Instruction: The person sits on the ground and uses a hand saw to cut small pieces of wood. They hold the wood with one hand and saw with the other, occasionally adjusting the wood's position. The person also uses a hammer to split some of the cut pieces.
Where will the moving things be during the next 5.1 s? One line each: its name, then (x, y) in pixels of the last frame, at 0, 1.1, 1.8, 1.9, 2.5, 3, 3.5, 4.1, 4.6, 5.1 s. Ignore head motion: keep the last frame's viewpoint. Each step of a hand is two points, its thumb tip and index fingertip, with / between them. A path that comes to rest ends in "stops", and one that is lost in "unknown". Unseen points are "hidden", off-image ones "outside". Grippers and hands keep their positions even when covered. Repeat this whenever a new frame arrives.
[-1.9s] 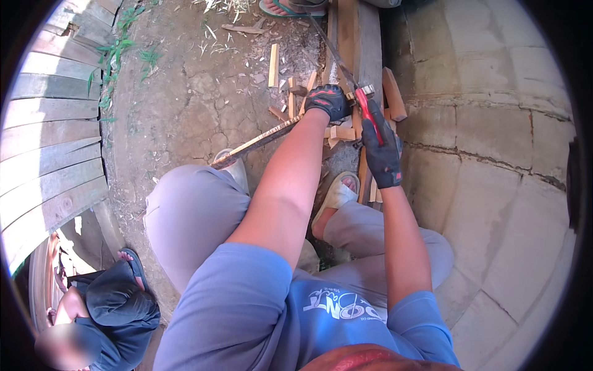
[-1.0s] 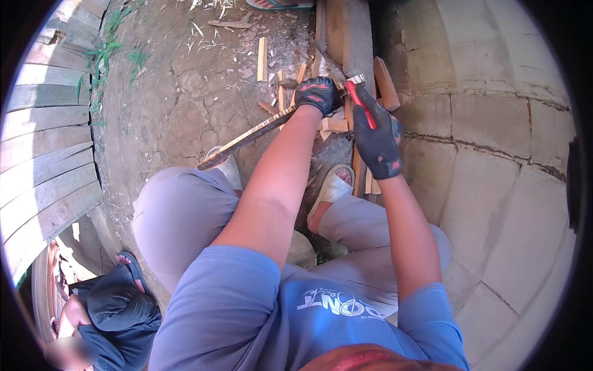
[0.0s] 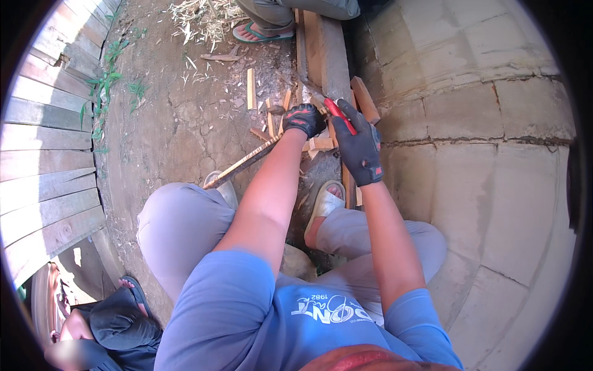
red-handled hand saw: (327, 102) (340, 102) (340, 102) (339, 102) (338, 104) (340, 100) (346, 101) (341, 110) stops
left hand: (324, 118)/(312, 112) (323, 120)/(308, 107) (318, 115)/(306, 103) (318, 114)/(307, 103) (318, 110)/(309, 105) (319, 114)/(309, 106) (313, 111)/(310, 107) (321, 118)/(314, 113) stops
right hand: (336, 121)/(339, 105) (359, 122)/(358, 107) (358, 125)/(358, 108) (357, 125)/(355, 108) (351, 129)/(352, 111) (354, 125)/(356, 107) (363, 119)/(363, 105) (358, 134)/(357, 119) (355, 131)/(354, 114) (353, 127)/(352, 114)

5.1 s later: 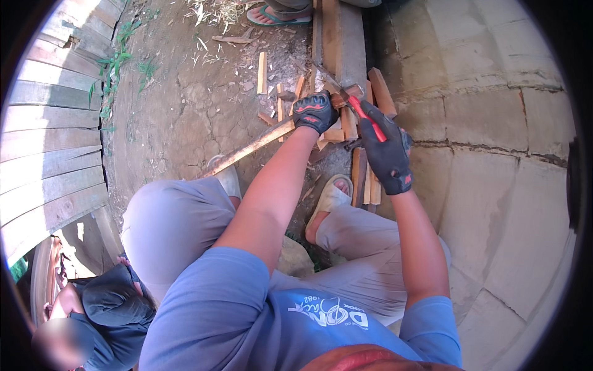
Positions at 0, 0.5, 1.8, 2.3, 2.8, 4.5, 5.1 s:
red-handled hand saw: (349, 98) (353, 103) (348, 99) (343, 95) (353, 106) (370, 115) (392, 159)
long wooden strip: (271, 136) (266, 137) (244, 145) (261, 143) (271, 139) (253, 136) (262, 131)
left hand: (332, 108)/(326, 104) (332, 110)/(320, 103) (325, 105)/(313, 95) (335, 110)/(328, 103) (332, 108)/(330, 104) (327, 107)/(316, 98) (330, 105)/(320, 97)
right hand: (365, 122)/(365, 107) (366, 127)/(363, 113) (358, 111)/(352, 98) (363, 115)/(362, 102) (372, 133)/(371, 118) (385, 145)/(383, 126) (412, 200)/(412, 180)

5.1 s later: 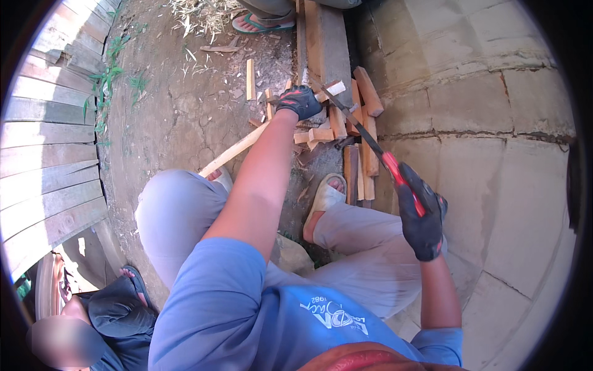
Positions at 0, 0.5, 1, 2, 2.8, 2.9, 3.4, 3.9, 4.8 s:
red-handled hand saw: (378, 151) (341, 99) (343, 101) (348, 108) (345, 97) (340, 89) (335, 87) (334, 100) (341, 96)
right hand: (401, 188)/(399, 169) (358, 121)/(355, 105) (362, 122)/(360, 105) (369, 135)/(366, 118) (361, 116)/(358, 102) (358, 108)/(353, 94) (353, 106)/(349, 94) (358, 131)/(357, 115) (358, 111)/(356, 101)

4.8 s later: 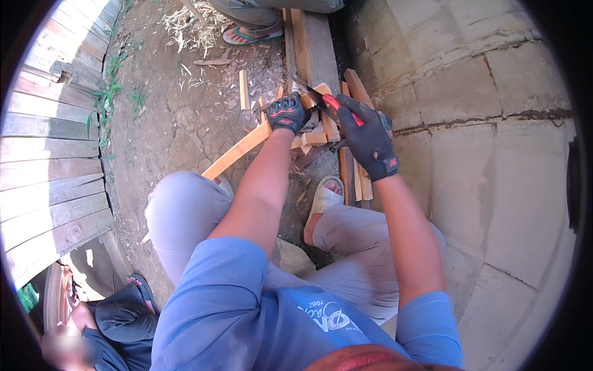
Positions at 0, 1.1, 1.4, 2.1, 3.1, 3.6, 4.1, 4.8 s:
red-handled hand saw: (324, 99) (289, 122) (317, 101) (383, 68) (324, 85) (319, 103) (324, 111) (327, 115)
long wooden strip: (250, 141) (231, 160) (232, 150) (226, 164) (250, 146) (255, 143) (256, 144) (259, 150)
left hand: (307, 110)/(295, 102) (280, 127)/(272, 117) (290, 122)/(280, 109) (300, 128)/(284, 114) (310, 112)/(298, 106) (316, 111)/(303, 105) (312, 110)/(302, 106) (312, 115)/(306, 113)
right hand: (341, 112)/(340, 102) (287, 138)/(289, 126) (306, 143)/(300, 126) (390, 98)/(387, 77) (338, 108)/(340, 88) (340, 129)/(339, 112) (347, 136)/(346, 119) (344, 141)/(344, 123)

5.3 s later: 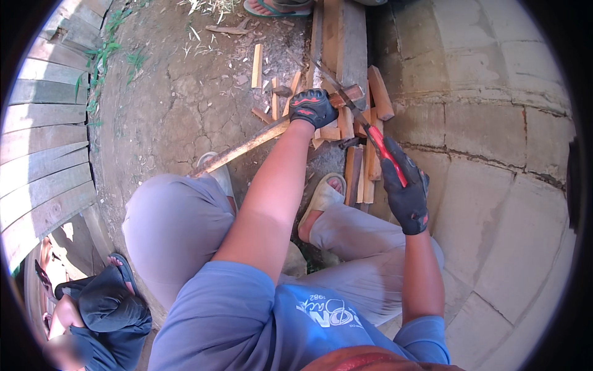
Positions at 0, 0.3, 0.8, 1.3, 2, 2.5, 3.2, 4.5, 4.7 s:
red-handled hand saw: (366, 126) (396, 168) (364, 130) (383, 146) (382, 149) (402, 176) (380, 151) (399, 140) (395, 145)
long wooden strip: (265, 134) (265, 134) (263, 133) (267, 131) (254, 133) (257, 127) stops
left hand: (335, 110)/(323, 103) (330, 107)/(322, 102) (330, 103)/(321, 99) (327, 106)/(319, 101) (330, 106)/(317, 96) (329, 100)/(316, 93) (327, 97)/(314, 91) stops
right hand: (384, 166)/(386, 143) (418, 211)/(418, 187) (372, 176)/(379, 147) (400, 179)/(404, 161) (400, 191)/(405, 168) (419, 220)/(425, 196) (409, 186)/(410, 161) (416, 173)/(418, 153) (414, 176)/(413, 158)

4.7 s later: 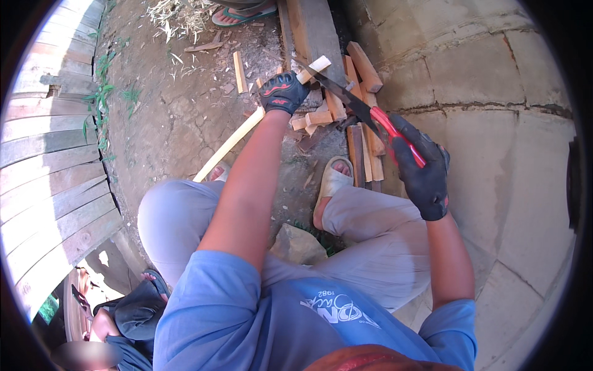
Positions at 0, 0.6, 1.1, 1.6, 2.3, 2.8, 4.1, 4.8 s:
red-handled hand saw: (367, 111) (369, 123) (354, 109) (356, 115) (368, 133) (355, 105) (338, 96) (357, 117)
right hand: (396, 140)/(392, 120) (392, 151)/(389, 129) (381, 142)/(380, 123) (396, 162)/(396, 135) (392, 170)/(392, 147) (387, 137)/(387, 113) (361, 128)/(360, 105) (388, 154)/(385, 130)

